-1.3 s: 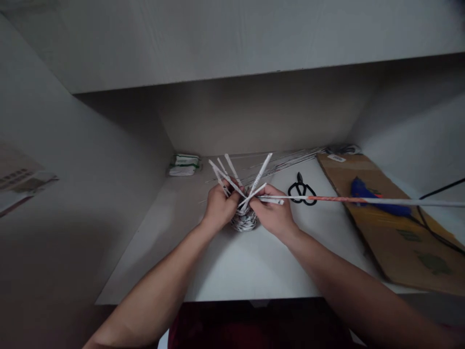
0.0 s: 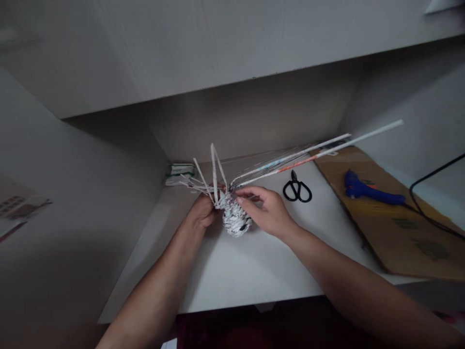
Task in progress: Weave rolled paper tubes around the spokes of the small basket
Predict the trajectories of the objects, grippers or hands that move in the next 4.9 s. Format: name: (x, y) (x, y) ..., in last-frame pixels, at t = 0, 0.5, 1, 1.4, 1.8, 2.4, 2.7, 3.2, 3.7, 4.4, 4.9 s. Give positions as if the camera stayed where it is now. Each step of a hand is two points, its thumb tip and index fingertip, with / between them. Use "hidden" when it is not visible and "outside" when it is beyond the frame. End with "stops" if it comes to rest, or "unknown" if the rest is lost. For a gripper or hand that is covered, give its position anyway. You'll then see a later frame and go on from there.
small woven paper basket: (236, 218) (238, 216) (238, 220) (240, 221) (242, 223) (246, 224) (244, 223) stops
paper tube with orange band: (320, 154) (281, 180) (281, 188) (278, 184) (274, 183) (275, 187) (280, 186) (275, 187) (275, 193) (276, 191) (270, 183)
paper tube with blue band: (291, 156) (279, 166) (283, 162) (275, 167) (305, 158) (248, 160) (248, 141) (308, 123) (333, 178) (334, 175) (331, 183)
left hand: (228, 191)/(224, 193) (236, 194)/(231, 190) (234, 198)/(236, 192) (236, 196)/(237, 194) (239, 198)/(238, 196) (239, 200)/(245, 198) (236, 201)/(245, 198) (234, 202)/(242, 198) (234, 203)/(240, 199) (239, 200)/(239, 197) (233, 195)/(232, 196)
right hand: (240, 199)/(235, 193) (239, 197)/(240, 191) (239, 202)/(243, 198) (248, 191)/(244, 194) (244, 198)/(246, 198) (247, 192)/(247, 193) (247, 192)/(245, 192) (243, 197)/(238, 193) (242, 200)/(240, 194) (242, 200)/(242, 193) (243, 198)/(247, 201)

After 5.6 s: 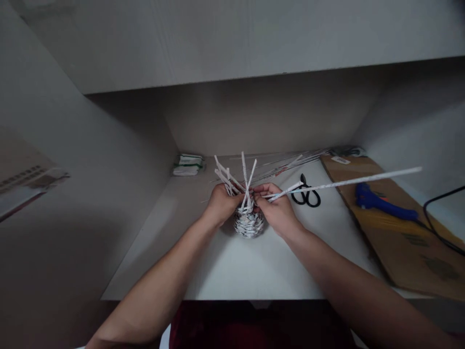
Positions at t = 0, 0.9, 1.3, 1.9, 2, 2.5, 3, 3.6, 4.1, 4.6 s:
paper tube with orange band: (280, 172) (293, 170) (280, 156) (354, 189) (355, 186) (353, 183) (340, 175) (348, 170) (306, 138) (296, 142)
paper tube with blue band: (340, 183) (281, 194) (279, 180) (284, 196) (284, 195) (283, 194) (279, 193) (282, 189) (272, 168) hidden
left hand: (253, 195)/(249, 191) (240, 192)/(242, 189) (244, 196)/(244, 191) (251, 203)/(250, 188) (245, 207)/(248, 188) (246, 198)/(246, 195) (243, 209)/(247, 200) (248, 199)/(249, 191) (250, 203)/(249, 201) (250, 202)/(249, 200)
right hand: (254, 195)/(256, 191) (252, 190)/(249, 191) (248, 195)/(250, 193) (250, 199)/(251, 197) (252, 198)/(253, 196) (251, 200)/(254, 199) (248, 202)/(252, 199) (252, 200)/(254, 196) (255, 195)/(256, 189) (254, 196)/(255, 197)

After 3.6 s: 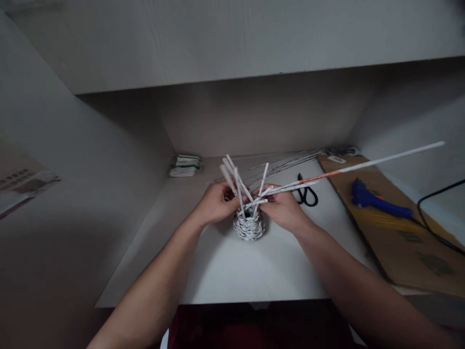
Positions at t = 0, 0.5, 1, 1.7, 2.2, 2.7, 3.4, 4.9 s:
small woven paper basket: (250, 225) (255, 227) (256, 223) (259, 220) (259, 222) (254, 220) (252, 218) (247, 218)
paper tube with orange band: (345, 170) (303, 138) (293, 142) (290, 115) (354, 158) (333, 174) (350, 202) (331, 172)
paper tube with blue band: (280, 189) (270, 168) hidden hidden hidden hidden (288, 165) (276, 153)
left hand: (246, 200)/(248, 192) (249, 204)/(247, 202) (249, 202)/(247, 201) (251, 199)/(250, 199) (250, 199)/(251, 198) (245, 197)/(249, 196) (246, 194)/(245, 194) (239, 194)/(243, 188)
right hand: (251, 200)/(252, 197) (253, 195)/(254, 189) (253, 196)/(254, 197) (254, 190)/(259, 193) (256, 191)/(257, 194) (253, 192)/(250, 191) (252, 194)/(254, 193) (251, 196)/(248, 196)

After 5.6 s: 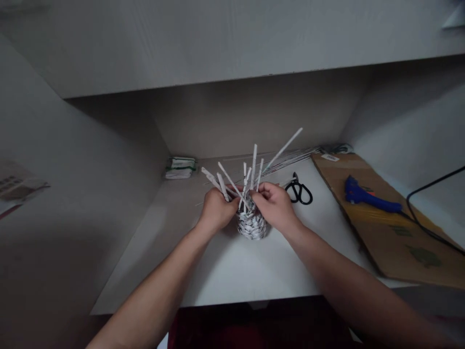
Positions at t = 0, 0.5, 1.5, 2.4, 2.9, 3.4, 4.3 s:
small woven paper basket: (252, 223) (252, 216) (246, 216) stops
paper tube with orange band: (260, 174) hidden hidden hidden hidden hidden (306, 173)
paper tube with blue band: (278, 155) (311, 151) (315, 193) (294, 160) hidden hidden hidden
left hand: (242, 198)/(246, 191) (242, 197)/(249, 196) (242, 191)/(241, 191) (237, 193)/(235, 188) (237, 195)/(236, 191) (241, 199)/(242, 193) (239, 197)/(241, 195)

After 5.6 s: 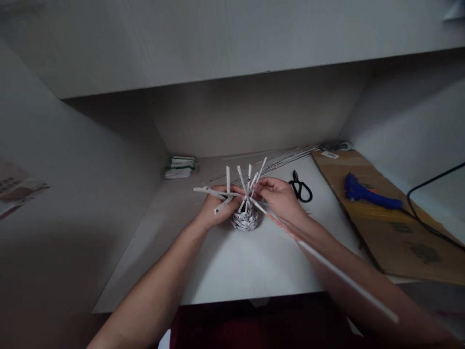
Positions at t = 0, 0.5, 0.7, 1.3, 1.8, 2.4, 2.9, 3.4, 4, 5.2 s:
small woven paper basket: (245, 216) (244, 219) (244, 220) (241, 218) (242, 224) (242, 227) (241, 226) (238, 228) (238, 228) (245, 225)
paper tube with orange band: (316, 254) (302, 266) (302, 259) (303, 251) (303, 260) (305, 263) (303, 255) (295, 244) hidden hidden
left hand: (246, 199)/(248, 197) (247, 203)/(246, 202) (248, 204)/(249, 203) (242, 193)/(242, 195) (235, 208)/(239, 203) (240, 211)/(238, 204) (241, 203)/(237, 202) (237, 206)/(229, 202) (240, 208)/(234, 205) (247, 201)/(243, 200)
right hand: (250, 184)/(253, 187) (250, 189)/(247, 191) (250, 190)/(246, 192) (250, 202)/(247, 201) (247, 204)/(245, 203) (246, 208)/(244, 208) (246, 205)/(245, 206) (252, 199)/(244, 199) (245, 205)/(241, 204) (251, 189)/(254, 188)

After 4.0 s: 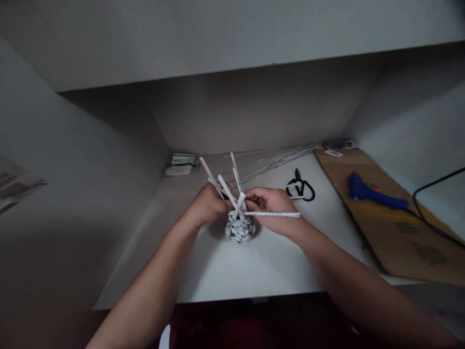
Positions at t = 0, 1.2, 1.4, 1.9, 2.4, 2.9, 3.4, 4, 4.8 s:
small woven paper basket: (240, 227) (246, 224) (246, 224) (245, 224) (245, 224) (247, 224) (246, 223) (244, 218) (243, 219)
paper tube with blue band: hidden (268, 161) (257, 157) (304, 187) (293, 194) (279, 212) (287, 196) (284, 194) (290, 164)
left hand: (242, 207)/(235, 203) (249, 200)/(245, 198) (248, 201)/(245, 199) (246, 203)/(245, 203) (244, 200)/(242, 199) (244, 196)/(244, 195) (248, 200)/(243, 200) (237, 193)/(238, 195) (241, 196)/(238, 196)
right hand: (247, 203)/(242, 202) (253, 187)/(256, 186) (250, 196)/(254, 196) (246, 196)/(247, 196) (248, 198)/(241, 192) (252, 197)/(243, 189) (254, 191)/(251, 190) (258, 195)/(264, 202) (256, 192)/(252, 196)

